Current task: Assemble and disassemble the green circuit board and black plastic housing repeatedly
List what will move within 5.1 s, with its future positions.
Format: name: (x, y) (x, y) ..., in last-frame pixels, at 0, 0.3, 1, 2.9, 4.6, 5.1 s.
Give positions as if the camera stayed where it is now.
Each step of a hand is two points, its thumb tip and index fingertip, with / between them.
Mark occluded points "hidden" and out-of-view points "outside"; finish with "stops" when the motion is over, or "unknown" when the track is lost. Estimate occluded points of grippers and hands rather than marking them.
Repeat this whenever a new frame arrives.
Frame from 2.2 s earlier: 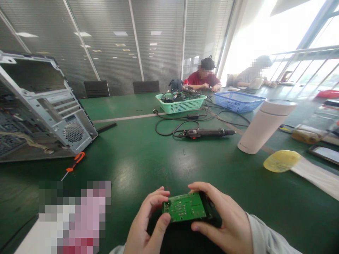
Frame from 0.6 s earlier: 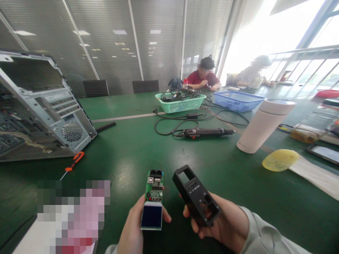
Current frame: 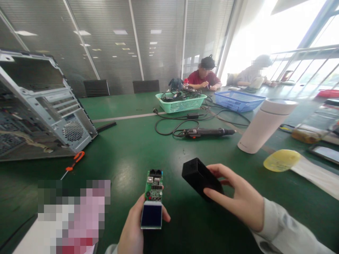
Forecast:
green circuit board with display: (153, 199) (153, 199) (152, 193) (205, 210) (268, 162) (268, 162)
black plastic housing: (202, 179) (250, 170) (259, 175) (263, 177) stops
left hand: (146, 189)/(165, 202) (145, 190)/(164, 191) (144, 191)/(156, 192) (175, 228)/(172, 196) (166, 214)/(175, 203) (166, 214)/(176, 204)
right hand: (203, 187)/(201, 174) (248, 170)/(251, 168) (255, 161)/(264, 156) (197, 196)/(186, 218) (263, 162)/(268, 158) (261, 163)/(267, 161)

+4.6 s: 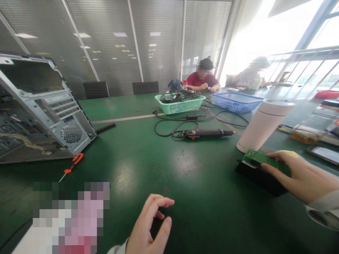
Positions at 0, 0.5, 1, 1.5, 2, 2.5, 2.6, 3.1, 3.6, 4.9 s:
green circuit board with display: (266, 163) (266, 163) (266, 164) (263, 167) (261, 162) (259, 156) (234, 161) (184, 205) (195, 194) (186, 213)
black plastic housing: (262, 178) (262, 178) (262, 178) (262, 178) (260, 169) (259, 159) (233, 164) (186, 209) (197, 196) (190, 216)
left hand: (164, 216)/(174, 205) (165, 216)/(175, 206) (164, 217)/(174, 207) (164, 216)/(174, 206) (164, 217)/(173, 207) (163, 217)/(173, 205) (163, 216)/(171, 201) (164, 210)/(163, 193) (153, 203)/(167, 197) (167, 218)/(168, 207)
right hand: (261, 163)/(267, 159) (260, 164)/(266, 161) (264, 165)/(268, 161) (262, 170)/(262, 165) unknown

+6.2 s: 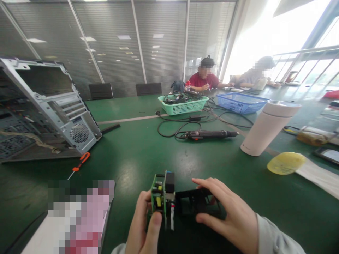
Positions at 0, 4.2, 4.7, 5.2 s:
green circuit board with display: (163, 200) hidden (163, 188) (169, 200)
black plastic housing: (198, 203) hidden (287, 186) (287, 186)

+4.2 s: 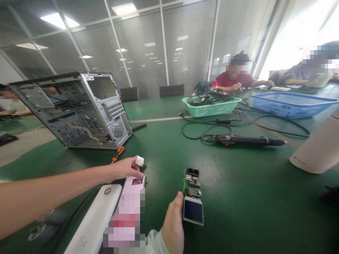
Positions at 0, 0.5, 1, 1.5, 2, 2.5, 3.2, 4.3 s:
green circuit board with display: hidden (191, 188) (200, 200) (204, 215) (209, 202) (234, 214) (218, 202) outside

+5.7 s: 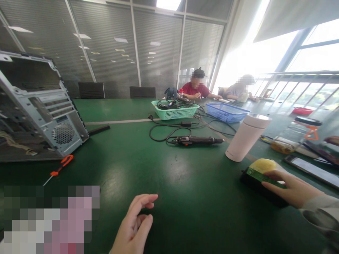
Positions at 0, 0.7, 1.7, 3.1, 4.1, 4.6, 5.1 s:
green circuit board with display: (263, 178) hidden (168, 207) (176, 206) (174, 211) (176, 214) (173, 223)
black plastic housing: (263, 188) hidden (166, 213) (174, 208) (174, 209) (178, 209) (165, 200)
left hand: (149, 212)/(156, 199) (148, 212)/(155, 198) (159, 218)/(154, 195) (150, 207)/(157, 196) (157, 220)/(160, 205) (158, 223)/(159, 208) (164, 231)/(165, 206)

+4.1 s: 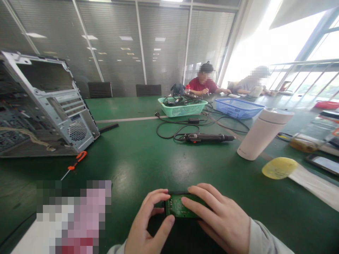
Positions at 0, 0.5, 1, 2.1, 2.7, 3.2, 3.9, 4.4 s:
green circuit board with display: (184, 207) (187, 210) (184, 219) (156, 196) stops
black plastic housing: (186, 205) (191, 205) (179, 196) (201, 193) (197, 199) (192, 196) (272, 187) hidden
left hand: (168, 214)/(170, 200) (169, 218)/(170, 204) (174, 225)/(176, 202) (152, 193)/(163, 194) (152, 193)/(163, 193) (152, 193)/(163, 194) (153, 196)/(156, 190) (153, 195)/(156, 189)
right hand: (199, 210)/(180, 201) (189, 217)/(184, 194) (195, 220)/(181, 204) (204, 181)/(197, 181) (198, 196)/(183, 198) (199, 203)/(184, 189) (268, 183)/(274, 181) unknown

